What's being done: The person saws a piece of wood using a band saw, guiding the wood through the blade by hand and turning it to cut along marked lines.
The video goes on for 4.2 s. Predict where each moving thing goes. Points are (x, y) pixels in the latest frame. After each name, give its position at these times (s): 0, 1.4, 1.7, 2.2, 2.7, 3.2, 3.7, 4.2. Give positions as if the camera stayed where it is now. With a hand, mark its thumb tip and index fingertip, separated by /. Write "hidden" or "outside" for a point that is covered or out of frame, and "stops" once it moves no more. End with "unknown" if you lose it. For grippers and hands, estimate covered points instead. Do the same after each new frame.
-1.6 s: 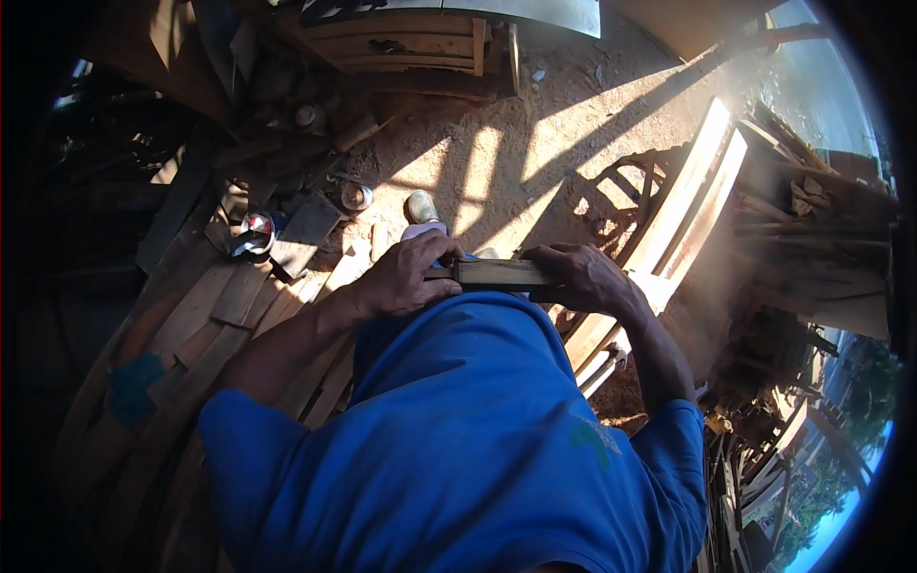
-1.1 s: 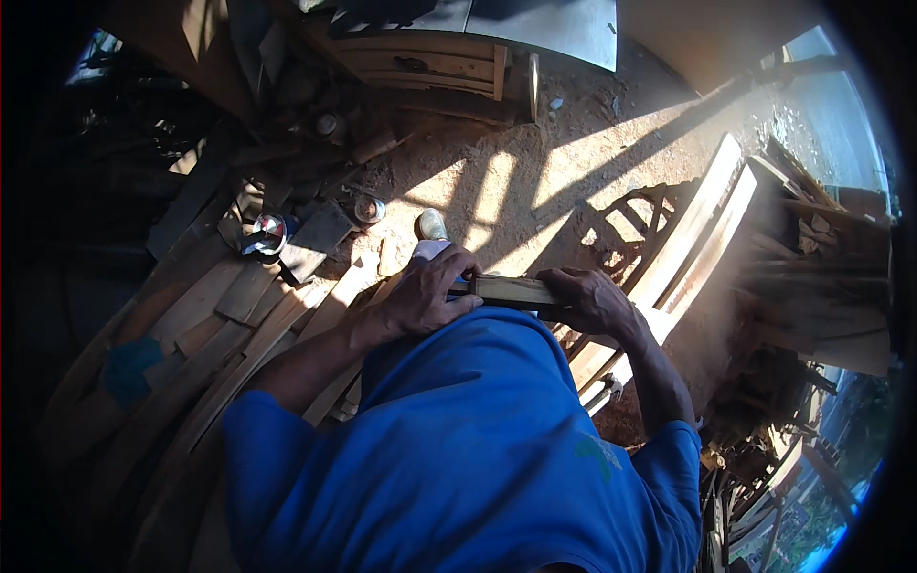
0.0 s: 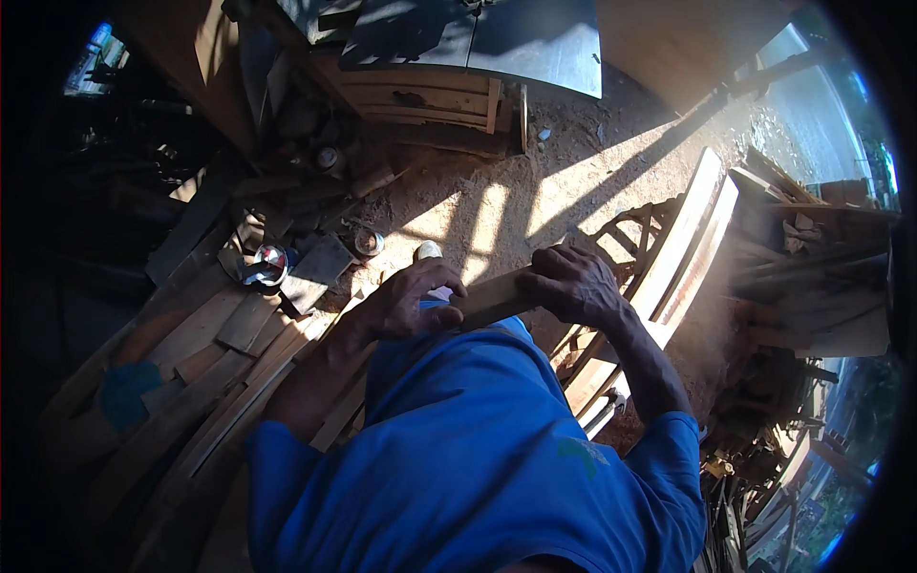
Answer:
short wooden block with tenoned ends: (499, 298) (412, 71) (430, 52) (434, 48) (432, 36) (444, 14) (449, 5) (455, 3)
left hand: (460, 321)/(464, 287) (428, 75)/(428, 84) (430, 63)/(422, 76) (446, 85)/(460, 57) (444, 67)/(457, 41) (452, 44)/(462, 20) (457, 30)/(466, 9) (455, 25)/(464, 7)
right hand: (538, 291)/(525, 272) (447, 113)/(466, 81) (469, 85)/(473, 73) (472, 81)/(477, 66) (473, 67)/(476, 58) (472, 45)/(479, 37) (474, 36)/(481, 36) (473, 30)/(482, 30)

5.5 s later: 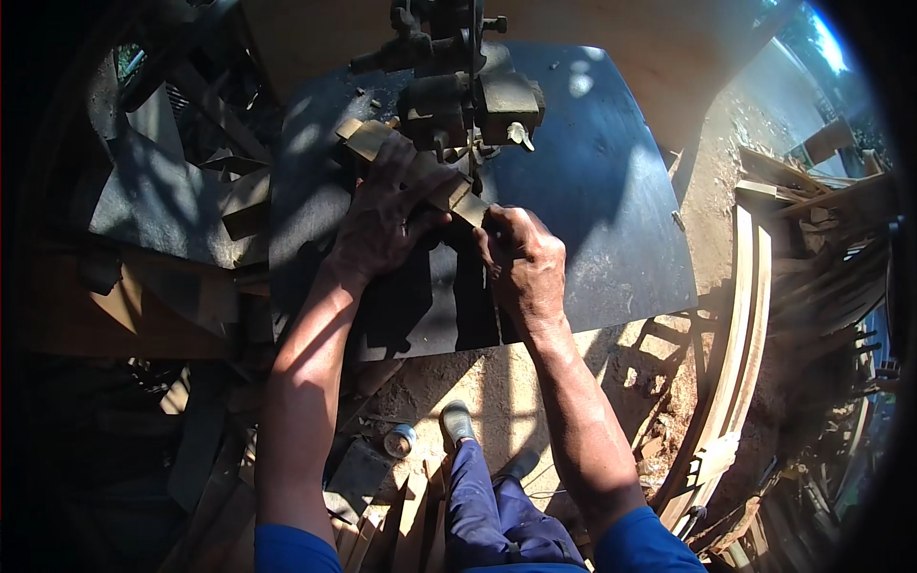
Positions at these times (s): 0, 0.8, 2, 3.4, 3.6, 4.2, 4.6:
short wooden block with tenoned ends: (413, 169) (416, 168) (416, 169) (415, 172) (399, 205) (431, 385) (459, 548)
right hand: (481, 232)/(496, 212) (484, 229)/(499, 212) (486, 227)/(499, 217) (490, 223)/(498, 206) (480, 257)/(492, 239) (477, 452)/(524, 376) outside/(571, 528)

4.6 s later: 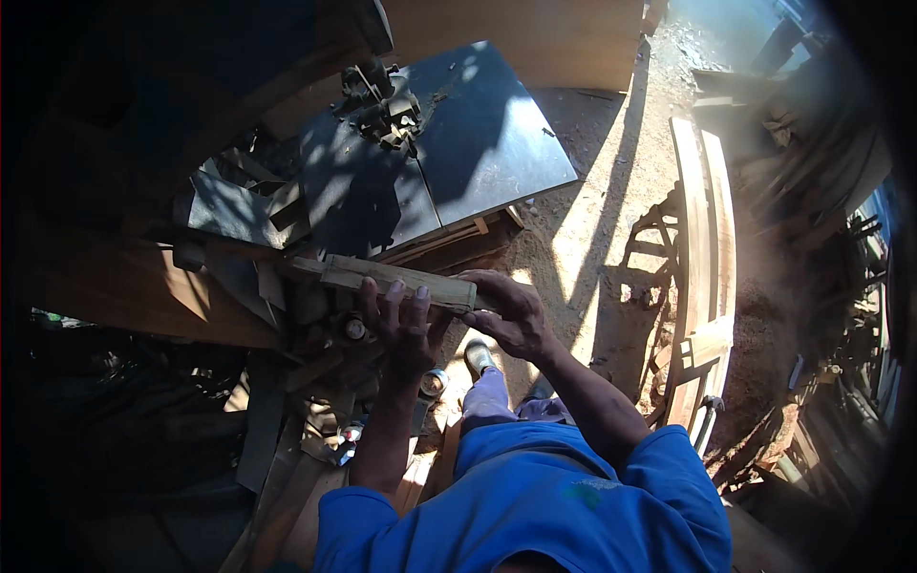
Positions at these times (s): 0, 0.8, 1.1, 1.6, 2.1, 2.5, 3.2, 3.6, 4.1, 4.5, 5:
short wooden block with tenoned ends: (397, 284) (562, 390) (563, 423) (603, 320) (607, 349) (610, 355) (655, 427) (666, 434) stops
short wooden block with tenoned ends: (711, 348) (711, 348) (711, 348) (711, 348) (711, 348) (711, 348) (711, 348) (711, 348) (707, 354) (692, 353) (518, 249)
left hand: (459, 313)/(422, 290) (563, 405)/(543, 366) (565, 392)/(553, 363) (620, 345)/(579, 298) (589, 309)/(604, 310) (583, 298)/(609, 302) (530, 345)/(527, 347) (504, 402)/(493, 396) (538, 415)/(528, 408) (547, 409)/(541, 399) (492, 311)/(473, 289)
right hand: (463, 320)/(461, 279) (574, 392)/(581, 361) (597, 393)/(595, 391) (593, 387)/(588, 386) (583, 408)/(597, 354) (589, 406)/(618, 367) (634, 439)/(649, 443) (644, 448)/(659, 452) (687, 345)/(688, 358) (671, 354)/(667, 354) (513, 263)/(514, 268)

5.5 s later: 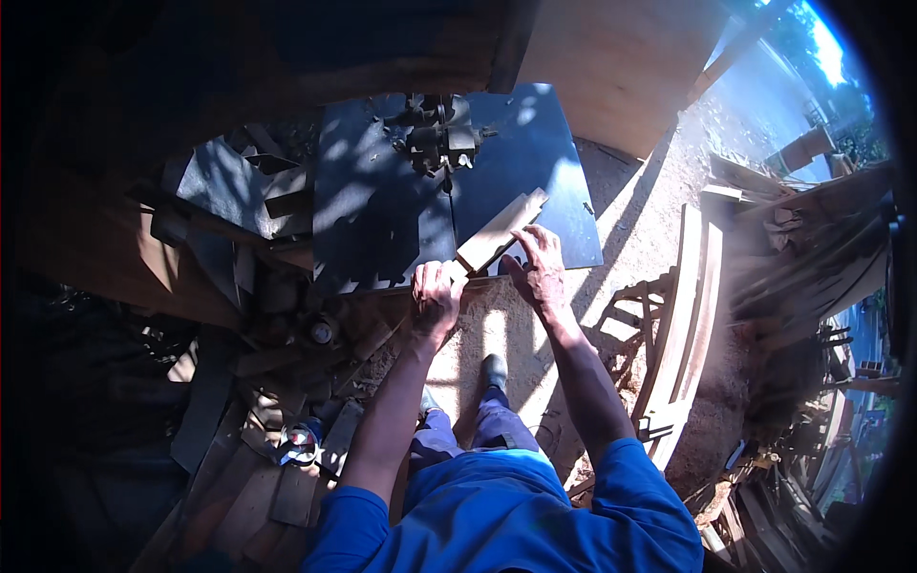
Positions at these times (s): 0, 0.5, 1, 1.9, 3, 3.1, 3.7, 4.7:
short wooden block with tenoned ends: (499, 233) (504, 228) (486, 217) (473, 192) stops
left hand: (462, 277)/(452, 270) (444, 275)/(439, 263) (458, 264)/(441, 247) (459, 233)/(438, 225) stops
right hand: (506, 259)/(515, 234) (497, 249)/(494, 219) (497, 234)/(500, 194) (490, 202)/(488, 168) (490, 195)/(488, 161) stops

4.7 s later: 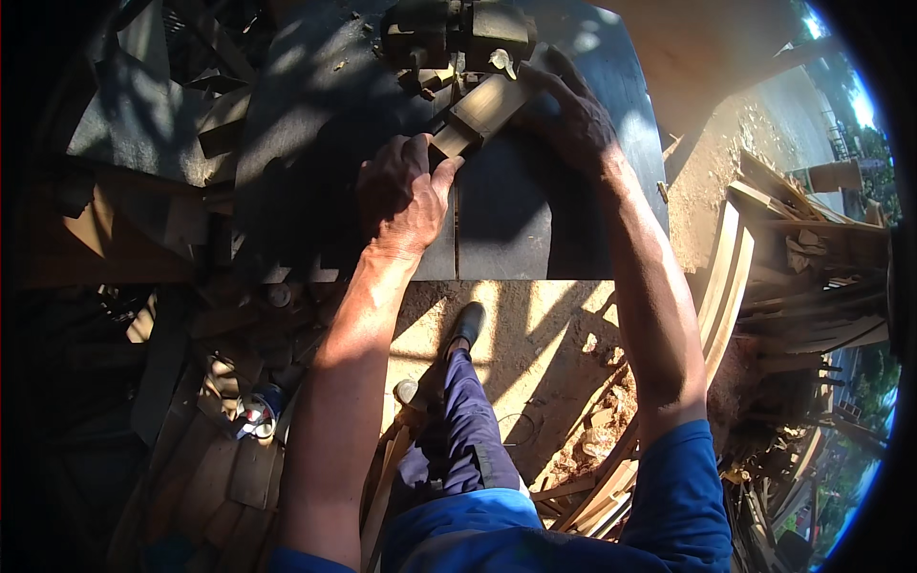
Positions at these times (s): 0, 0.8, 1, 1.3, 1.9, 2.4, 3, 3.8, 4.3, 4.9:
short wooden block with tenoned ends: (494, 103) (495, 100) (499, 99) (497, 97) (497, 98) (497, 96) (498, 173) (394, 183) (406, 126) (407, 101)
left hand: (460, 164)/(425, 148) (457, 159)/(427, 135) (460, 157)/(431, 134) (461, 155)/(429, 133) (453, 155)/(425, 135) (452, 153)/(425, 135) (453, 259)/(419, 227) (360, 163)/(332, 127) (378, 80)/(348, 61) (378, 58)/(354, 42)
right hand: (517, 116)/(524, 68) (518, 115)/(526, 65) (521, 113)/(528, 64) (522, 112)/(529, 63) (520, 119)/(527, 68) (521, 115)/(530, 68) (557, 163)/(565, 115) (462, 270)/(484, 234) (455, 208)/(482, 180) (453, 168)/(475, 148)

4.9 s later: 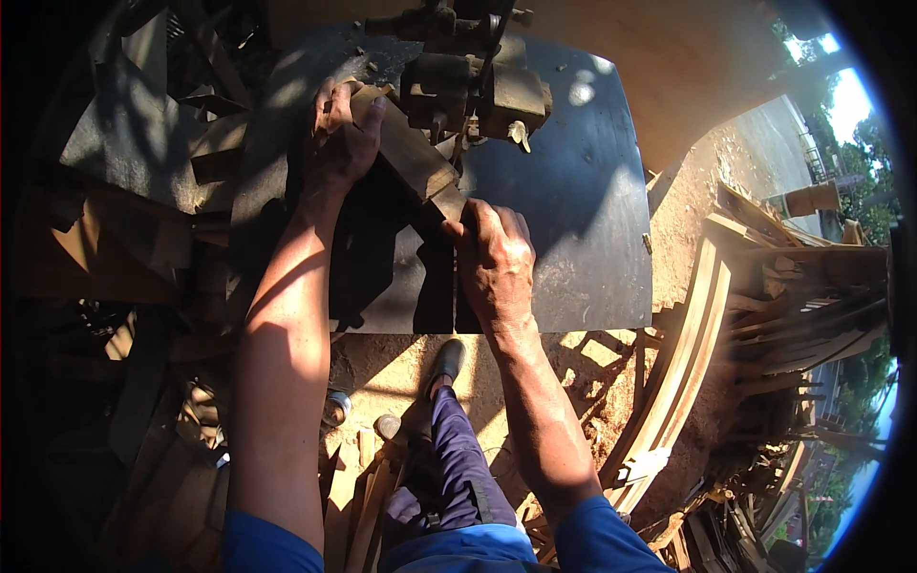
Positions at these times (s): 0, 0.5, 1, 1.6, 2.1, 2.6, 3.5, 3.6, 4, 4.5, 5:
short wooden block with tenoned ends: (407, 150) (409, 148) (410, 146) (409, 143) (406, 144) (405, 143) (401, 143) (404, 146) (399, 145) (380, 173) (335, 283)
left hand: (379, 101)/(356, 81) (379, 101)/(354, 82) (378, 100)/(355, 81) (381, 105)/(359, 85) (378, 98)/(350, 84) (377, 99)/(349, 85) (364, 103)/(334, 91) (365, 102)/(334, 91) (363, 105)/(329, 94) (348, 131)/(319, 103) (348, 307)/(306, 252)
right hand: (450, 223)/(473, 204) (454, 216)/(477, 198) (458, 215)/(479, 195) (458, 213)/(480, 193) (459, 212)/(477, 197) (456, 209)/(478, 193) (458, 203)/(481, 189) (457, 205)/(478, 192) (457, 206)/(476, 198) (452, 236)/(470, 219) (451, 291)/(469, 292)

